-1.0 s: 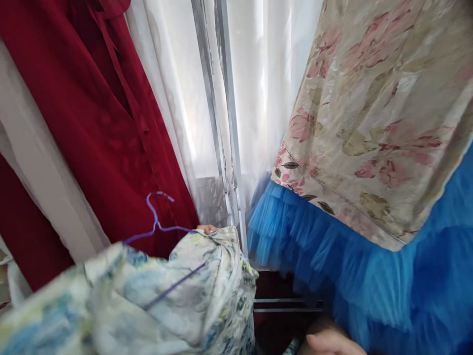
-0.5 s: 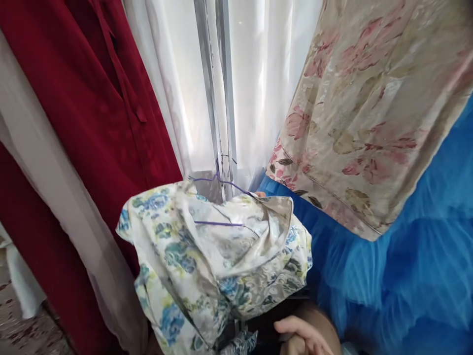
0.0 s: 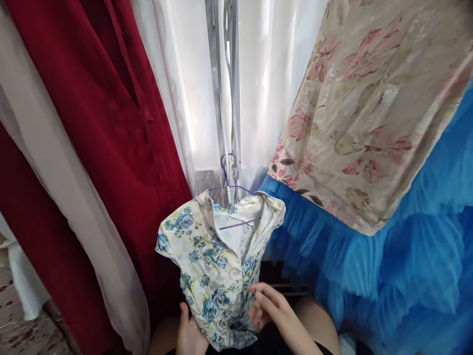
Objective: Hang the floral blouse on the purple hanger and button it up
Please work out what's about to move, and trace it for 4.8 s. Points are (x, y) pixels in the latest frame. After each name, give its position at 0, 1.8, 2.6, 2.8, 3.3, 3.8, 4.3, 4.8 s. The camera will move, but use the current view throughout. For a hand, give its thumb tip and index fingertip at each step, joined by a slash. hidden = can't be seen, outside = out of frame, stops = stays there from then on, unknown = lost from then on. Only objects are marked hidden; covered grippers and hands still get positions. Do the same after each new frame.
white and blue floral blouse: (220, 266) (223, 256) (239, 246) (254, 255) (274, 307) (295, 310) (251, 252) (235, 246)
left hand: (213, 292)/(214, 281) (225, 216)/(229, 208) (185, 245)/(185, 246) (209, 259)/(212, 256) (272, 277)/(277, 271) (282, 309)/(284, 310) (231, 268)/(226, 280) (181, 228)/(179, 224)
right hand: (256, 290)/(246, 293) (236, 212)/(239, 221) (242, 254)/(247, 263) (281, 261)/(286, 276) (278, 293)/(268, 303) (294, 278)/(299, 281) (255, 196)/(255, 197) (256, 198)/(253, 200)

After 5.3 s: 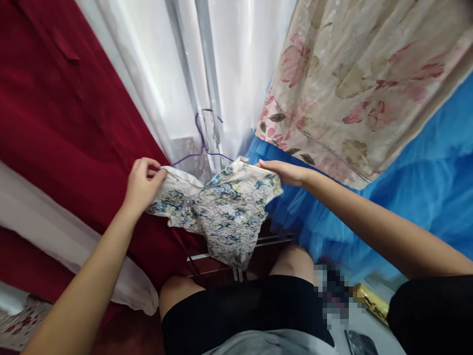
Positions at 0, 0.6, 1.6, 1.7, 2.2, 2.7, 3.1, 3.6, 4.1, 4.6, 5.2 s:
white and blue floral blouse: (225, 209) (228, 206) (220, 221) (224, 219) (234, 229) (227, 225) (233, 222) (232, 214) (237, 217) (233, 213) (253, 215)
purple wire hanger: (207, 166) (192, 150) (240, 159) (231, 150) (223, 174) (226, 166) stops
left hand: (164, 171)/(162, 167) (149, 171)/(147, 181) (201, 185)/(225, 195) (169, 207)/(207, 207) (220, 254)/(217, 247) (224, 270)/(224, 259) (209, 257)/(201, 251) (246, 251)/(249, 258) (225, 216)/(221, 202) (209, 164)/(213, 166) (201, 214)/(204, 218)
right hand: (256, 167)/(253, 176) (264, 131)/(265, 147) (281, 192)/(286, 166) (276, 181)/(282, 155) (287, 195)/(294, 173) (241, 236)/(243, 249) (242, 247)/(246, 259) (245, 193)/(246, 202) (234, 181)/(237, 191) (235, 188)/(242, 197) (277, 222)/(275, 229)

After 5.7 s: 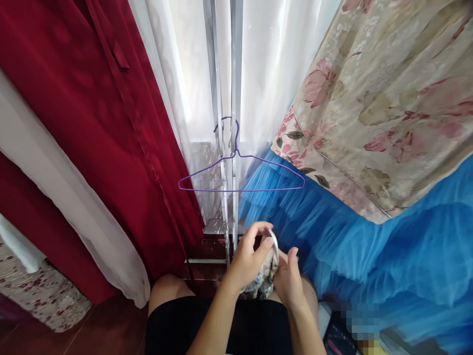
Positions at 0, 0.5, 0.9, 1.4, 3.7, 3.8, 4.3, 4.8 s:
white and blue floral blouse: (265, 268) (268, 287) (252, 271) (213, 225) hidden hidden hidden (205, 230)
purple wire hanger: (239, 172) (239, 172) (239, 172) (239, 172) hidden hidden hidden (214, 174)
left hand: (273, 239)/(274, 228) (230, 288)/(235, 299) (208, 284)/(216, 282) (176, 178)/(184, 174) unknown
right hand: (282, 245)/(259, 246) (285, 235)/(283, 242) (262, 223)/(266, 228) (255, 200)/(248, 197) unknown

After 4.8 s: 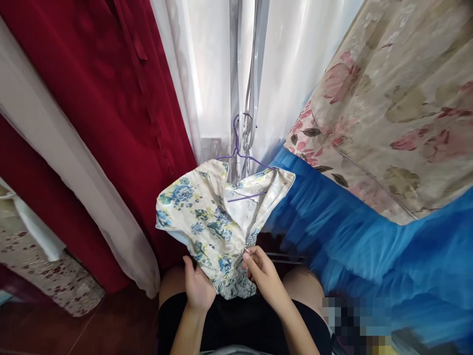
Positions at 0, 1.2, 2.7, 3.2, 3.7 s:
white and blue floral blouse: (220, 227) (231, 222) (239, 217) (248, 246) (261, 284)
left hand: (209, 253)/(218, 238) (242, 265)/(242, 268) (168, 193)/(171, 196) (232, 230)/(236, 236) (247, 268)/(252, 268)
right hand: (244, 253)/(245, 259) (247, 205)/(248, 217) (229, 233)/(236, 241) (251, 259)/(252, 246) (259, 272)/(259, 267)

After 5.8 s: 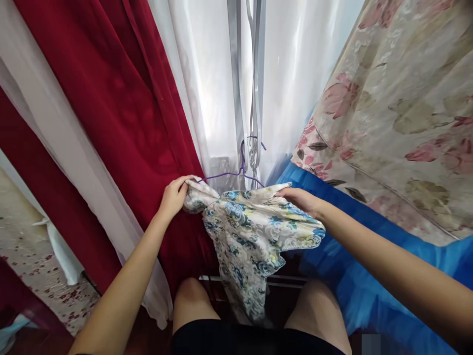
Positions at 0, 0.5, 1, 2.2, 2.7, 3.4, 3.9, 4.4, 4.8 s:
white and blue floral blouse: (248, 237) (247, 241) (247, 239) (257, 239) (248, 236) (250, 252) (246, 253) (247, 250) (267, 231)
purple wire hanger: (242, 185) (242, 185) (223, 181) (273, 180) (263, 173) (270, 191) stops
left hand: (190, 185)/(196, 179) (200, 184)/(199, 189) (210, 177)/(201, 189) unknown
right hand: (273, 197)/(264, 198) (302, 199)/(286, 208) (305, 181)/(284, 183) (316, 214)/(321, 182) (315, 208)/(318, 172) (273, 276)/(271, 291) (266, 264)/(269, 277) (273, 264)/(276, 279) (268, 276)/(273, 292)

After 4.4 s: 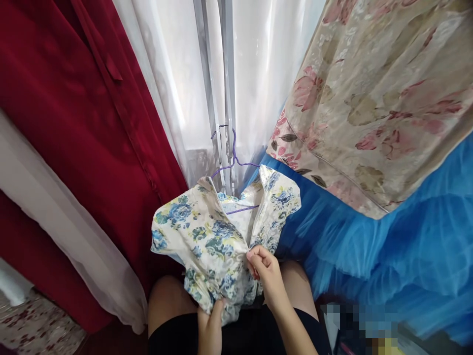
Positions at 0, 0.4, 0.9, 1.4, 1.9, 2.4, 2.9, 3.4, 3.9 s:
white and blue floral blouse: (222, 242) (242, 221) (236, 229) (238, 234) (230, 217) (259, 235) (241, 301) (244, 282) (220, 240)
right hand: (246, 252)/(249, 264) (240, 263)/(245, 277) (247, 187)/(247, 199) (246, 191)/(247, 201) (236, 222)/(244, 231) (283, 249)/(293, 267) (237, 286)/(234, 285) (264, 262)/(265, 262) (253, 203)/(249, 198)

